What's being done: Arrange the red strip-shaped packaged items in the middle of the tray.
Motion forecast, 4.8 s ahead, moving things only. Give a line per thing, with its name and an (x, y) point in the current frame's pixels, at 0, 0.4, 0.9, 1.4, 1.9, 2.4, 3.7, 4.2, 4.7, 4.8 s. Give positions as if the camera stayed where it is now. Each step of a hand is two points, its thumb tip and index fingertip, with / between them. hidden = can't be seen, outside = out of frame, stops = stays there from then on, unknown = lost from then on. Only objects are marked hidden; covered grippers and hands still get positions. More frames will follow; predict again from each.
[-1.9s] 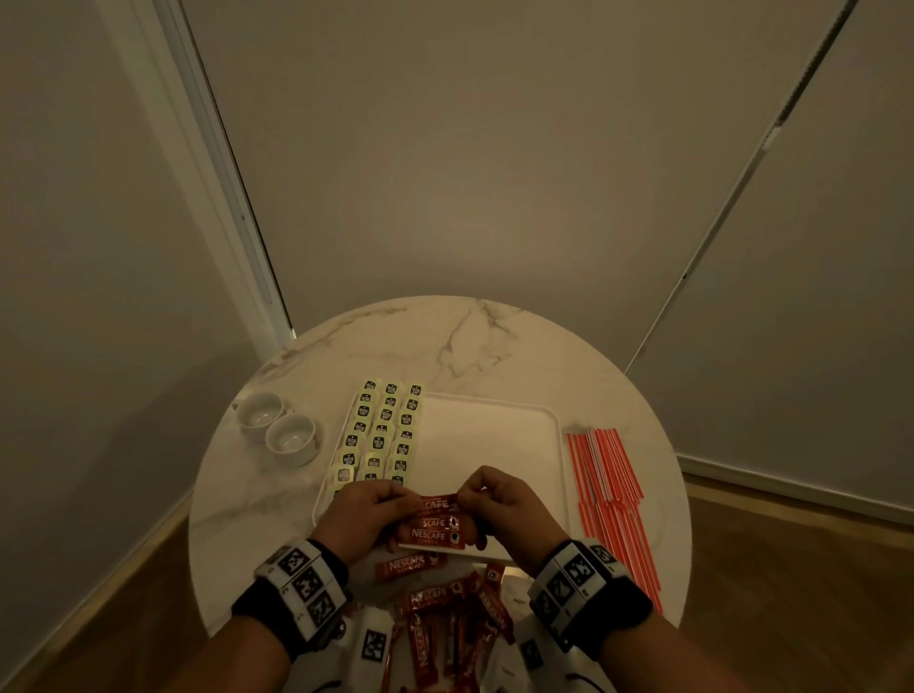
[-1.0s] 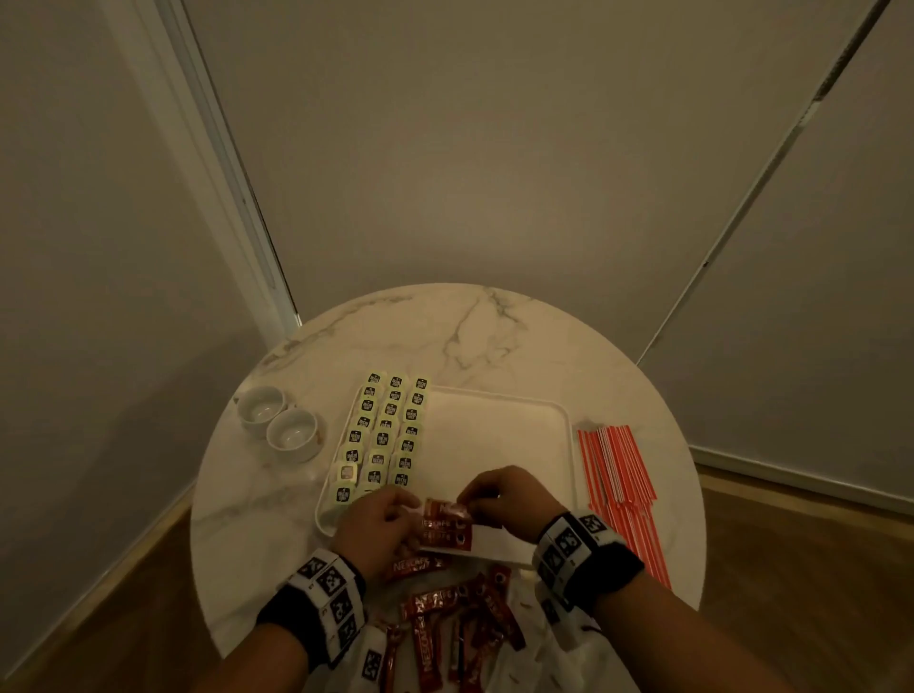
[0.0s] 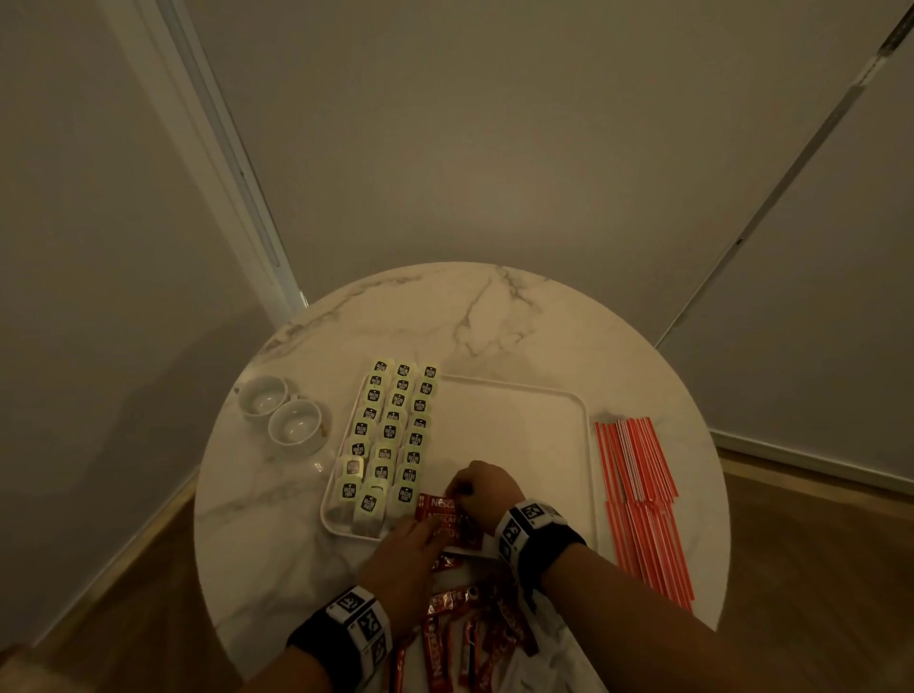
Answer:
left hand: (442, 568)/(453, 520) (439, 570)/(451, 515) (428, 637)/(438, 565) (434, 569)/(444, 515) (433, 573)/(444, 516) (435, 576)/(443, 517) (438, 585)/(444, 517) (456, 607)/(458, 576) (461, 613)/(455, 594) (460, 609)/(461, 590)
right hand: (458, 489)/(447, 492) (460, 483)/(452, 482) (491, 498)/(482, 496) (491, 501)/(476, 502) (492, 502)/(476, 503) (477, 498)/(463, 490) (461, 529)/(441, 503) (498, 529)/(498, 531) (497, 599)/(502, 593) (493, 594)/(501, 591)

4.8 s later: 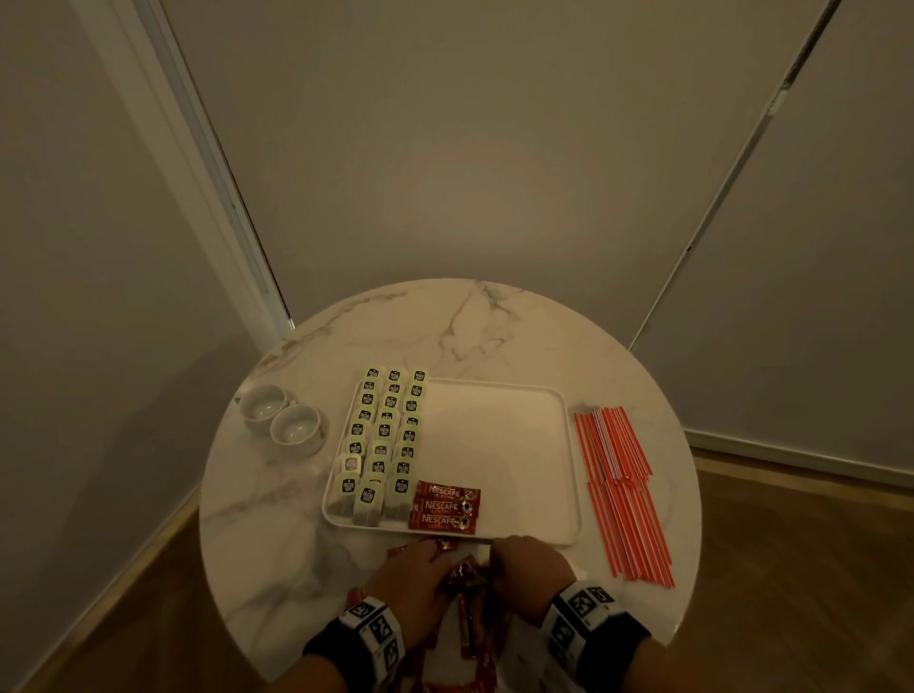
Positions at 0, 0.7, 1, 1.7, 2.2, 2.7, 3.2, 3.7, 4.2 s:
red Nescafe sachet: (457, 576) (450, 480) (442, 467) (456, 441) (452, 467) (457, 470) (447, 472) (440, 477) (440, 476)
left hand: (459, 581)/(459, 567) (438, 468)/(443, 463) (419, 456)/(429, 466) (449, 439)/(450, 450) (450, 468)/(450, 481) (426, 508)/(438, 502) (442, 528)/(458, 509) (439, 530)/(460, 512) (439, 535)/(460, 521)
right hand: (488, 566)/(495, 565) (458, 487)/(471, 481) (456, 489)/(453, 472) (447, 449)/(450, 455) (469, 452)/(466, 467) (473, 459)/(473, 460) (449, 471)/(450, 470) (441, 472)/(443, 471) (438, 475)/(443, 471)

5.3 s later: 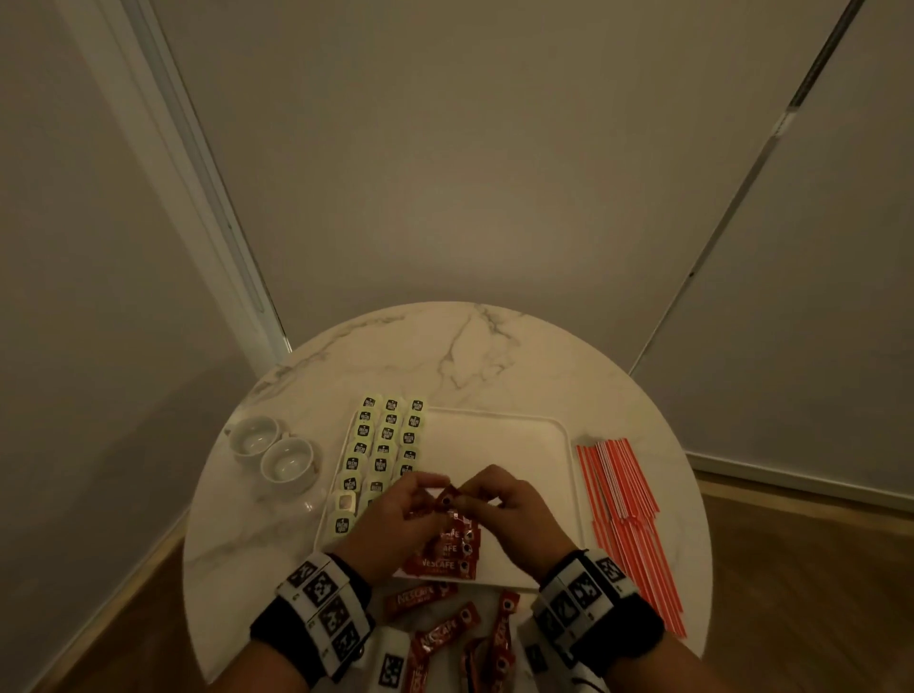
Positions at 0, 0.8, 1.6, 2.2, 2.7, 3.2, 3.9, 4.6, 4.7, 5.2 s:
red Nescafe sachet: (447, 499) (464, 500) (451, 485) (448, 479) (441, 496) (442, 499) stops
red Nescafe sachet: (418, 597) (418, 597) (418, 597) (418, 597) (418, 597) (418, 597) (418, 597) (430, 607) (428, 594) (444, 545)
left hand: (448, 520)/(453, 484) (446, 498)/(452, 500) (412, 471)/(429, 464) (401, 482)/(404, 465) (396, 524)/(407, 520) (399, 531)/(408, 529) (404, 556)/(411, 546) (421, 609)/(419, 586) (431, 606)/(426, 591) (423, 570)/(433, 570)
right hand: (455, 501)/(457, 506) (482, 489)/(478, 487) (493, 465)/(478, 456) (463, 478)/(457, 475) (459, 486)/(445, 491) (444, 498)/(441, 493) (455, 477)/(444, 477) (473, 575)/(465, 570) (468, 580)/(461, 573) (451, 553)/(446, 544)

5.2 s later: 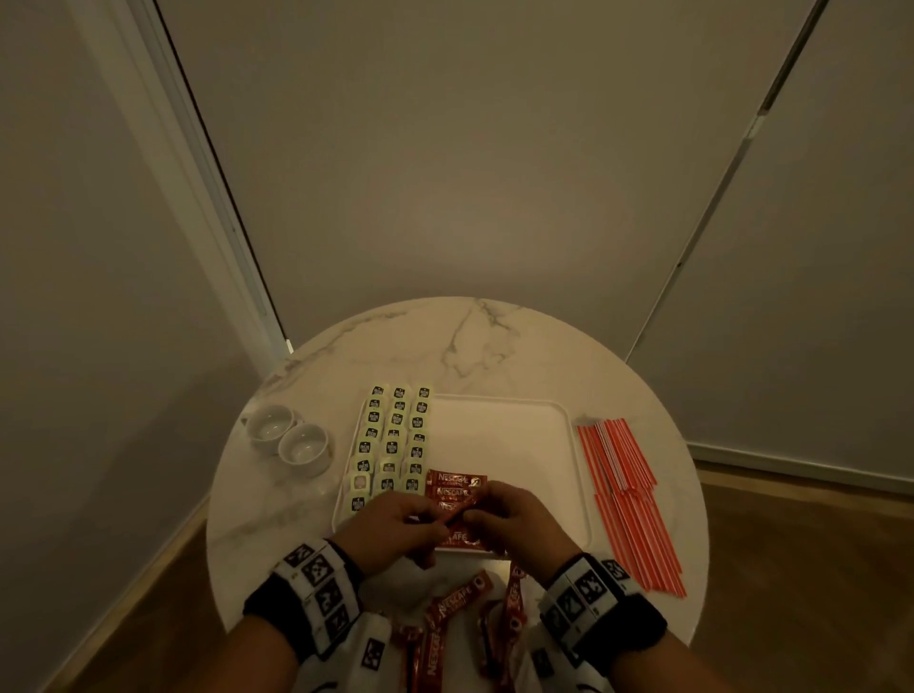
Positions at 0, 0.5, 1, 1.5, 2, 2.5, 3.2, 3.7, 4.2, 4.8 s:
red Nescafe sachet: (460, 507) (453, 482) (459, 486) (458, 484) (465, 458) (452, 460) (452, 466) stops
red Nescafe sachet: (460, 597) (460, 597) (460, 597) (460, 597) (460, 597) (460, 597) (460, 597) (468, 591) (475, 568) (475, 465)
left hand: (442, 531)/(451, 532) (426, 478)/(431, 477) (427, 491)/(432, 472) (431, 493)/(438, 477) (428, 519)/(434, 512) (422, 531)/(430, 524) (426, 541)/(437, 537) (473, 595)/(453, 580) (486, 571)/(481, 582) (460, 470)/(463, 470)
right hand: (466, 516)/(462, 508) (486, 489)/(472, 480) (489, 495)/(475, 485) (478, 491)/(470, 482) (486, 451)/(477, 454) (452, 459)/(454, 457) (455, 465)/(452, 461) (491, 455)/(487, 452) (495, 521)/(489, 511) (508, 455)/(497, 465)

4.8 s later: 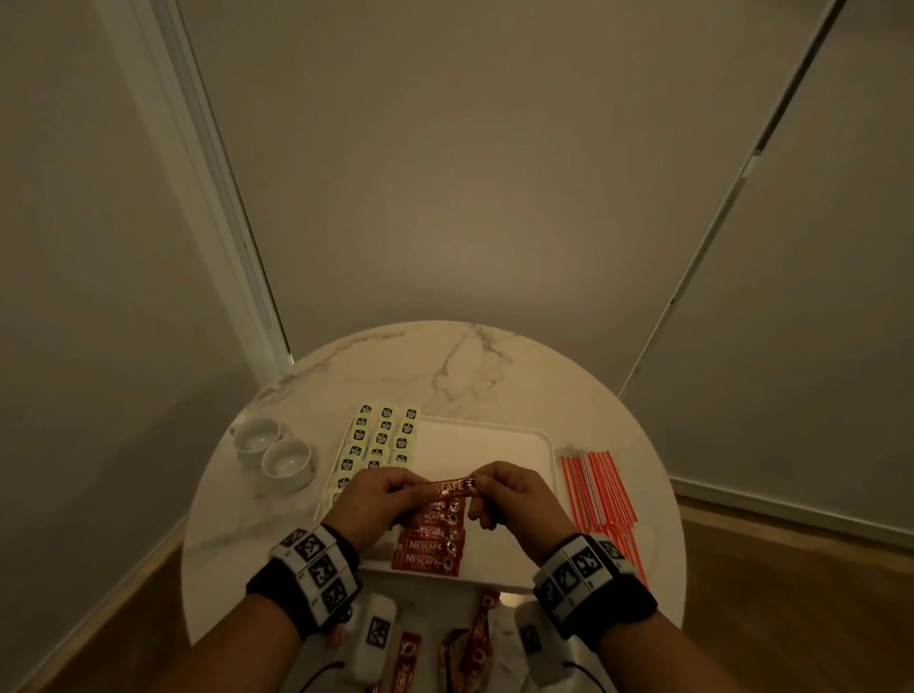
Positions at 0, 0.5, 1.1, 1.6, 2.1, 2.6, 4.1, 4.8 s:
red Nescafe sachet: (447, 489) (456, 478) (433, 465) (433, 455) (434, 477) stops
left hand: (430, 493)/(433, 494) (430, 485)/(437, 480) (395, 457)/(405, 425) (403, 456)/(412, 444) (427, 580)/(427, 561) (424, 583)/(417, 571) (433, 550)/(430, 549) (405, 653)/(425, 646)
right hand: (479, 481)/(467, 490) (478, 469)/(466, 477) (474, 443)/(465, 433) (447, 457)/(442, 452) (448, 471)/(438, 473) (447, 470)/(437, 472) (438, 470)/(428, 464) (444, 540)/(434, 520)

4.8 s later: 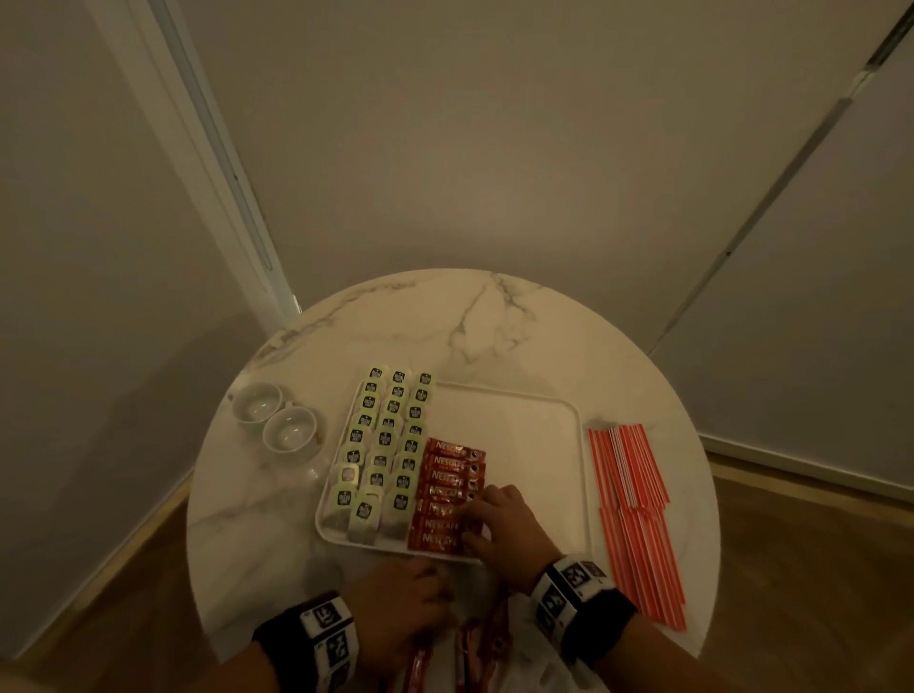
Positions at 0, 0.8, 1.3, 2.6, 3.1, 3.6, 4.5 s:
red Nescafe sachet: (417, 670) (443, 579) (457, 528) (452, 456) (450, 414) (457, 423) (451, 430)
red Nescafe sachet: hidden hidden (427, 508) (408, 420) (391, 419) (390, 440) (419, 461)
left hand: (421, 647)/(442, 636) (421, 644)/(426, 652) (440, 531)/(457, 517) (445, 421)/(447, 424) (421, 408)/(427, 421) (418, 441)/(430, 440) (439, 471)/(450, 472)
right hand: (462, 527)/(451, 503) (459, 557)/(451, 538) (467, 520)/(453, 486) (460, 460)/(459, 456) (464, 417)/(455, 403) (466, 427)/(462, 424) (448, 435)/(446, 422)

